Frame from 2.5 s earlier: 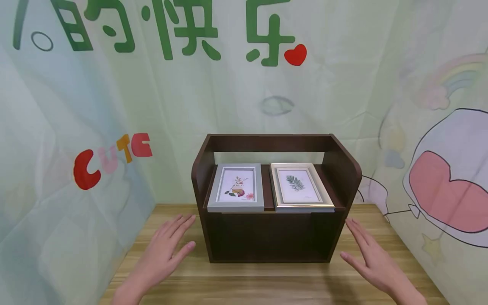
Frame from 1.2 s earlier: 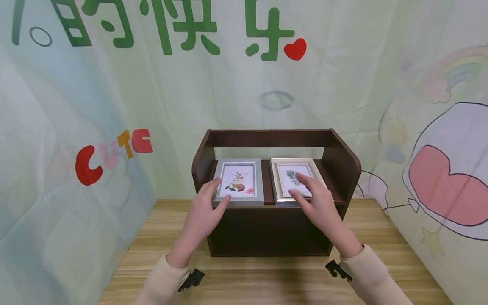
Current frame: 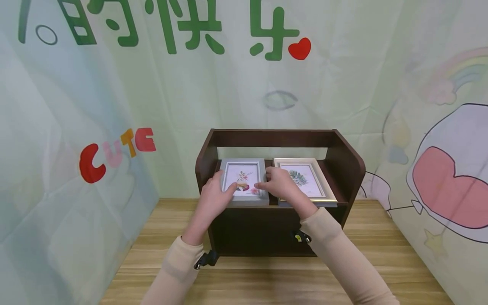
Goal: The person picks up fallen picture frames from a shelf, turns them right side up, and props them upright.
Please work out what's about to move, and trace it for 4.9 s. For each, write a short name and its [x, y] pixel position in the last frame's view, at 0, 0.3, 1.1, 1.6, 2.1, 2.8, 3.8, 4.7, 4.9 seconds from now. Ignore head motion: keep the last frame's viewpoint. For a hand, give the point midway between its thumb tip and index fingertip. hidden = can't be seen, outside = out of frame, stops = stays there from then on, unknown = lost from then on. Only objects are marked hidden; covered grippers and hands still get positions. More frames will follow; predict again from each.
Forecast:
gray picture frame with floral print: [242, 180] [243, 180] [246, 179] [247, 176] [247, 171] [248, 164] [249, 161] stops
left hand: [220, 177] [219, 177] [217, 178] [217, 176] [215, 173] [214, 167] stops
right hand: [251, 182] [253, 177] [258, 176] [261, 173] [261, 174] [262, 170] [263, 166] stops

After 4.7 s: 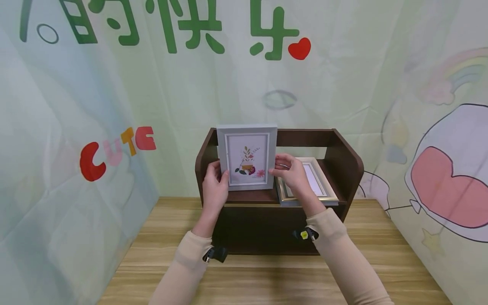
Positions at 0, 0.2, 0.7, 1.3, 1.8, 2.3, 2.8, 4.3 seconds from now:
left hand: [217, 165] [217, 166] [218, 168] [220, 171] [224, 173] [229, 174] [231, 175] [239, 177]
right hand: [262, 163] [262, 163] [262, 160] [269, 157] [272, 154] [271, 148] [267, 139] [241, 135]

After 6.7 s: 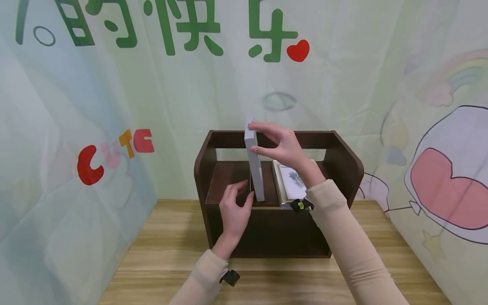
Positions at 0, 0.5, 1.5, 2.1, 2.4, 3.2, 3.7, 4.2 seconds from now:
left hand: [243, 186] [242, 186] [227, 183] [219, 182] [217, 181] [217, 181] [223, 175] [235, 172]

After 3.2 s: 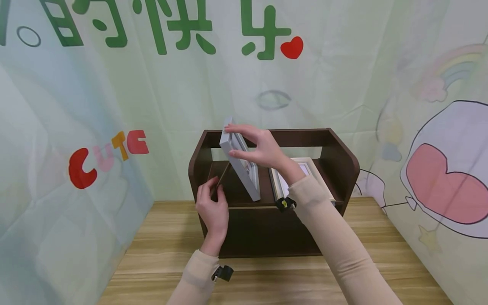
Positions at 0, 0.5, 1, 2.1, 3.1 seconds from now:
left hand: [211, 182] [218, 176] [230, 173] [226, 171] [210, 170]
right hand: [221, 141] [234, 135] [238, 143] [240, 150] [247, 154]

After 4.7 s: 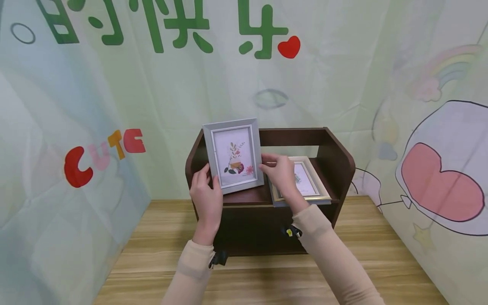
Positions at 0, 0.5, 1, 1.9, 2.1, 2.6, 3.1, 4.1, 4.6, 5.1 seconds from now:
left hand: [205, 169] [205, 170] [207, 171] [206, 171] [207, 171] [237, 169] [261, 174] [268, 184] [266, 182] [264, 177]
right hand: [250, 159] [251, 162] [249, 163] [244, 165] [244, 165] [267, 164] [293, 165] [301, 175] [305, 171] [307, 167]

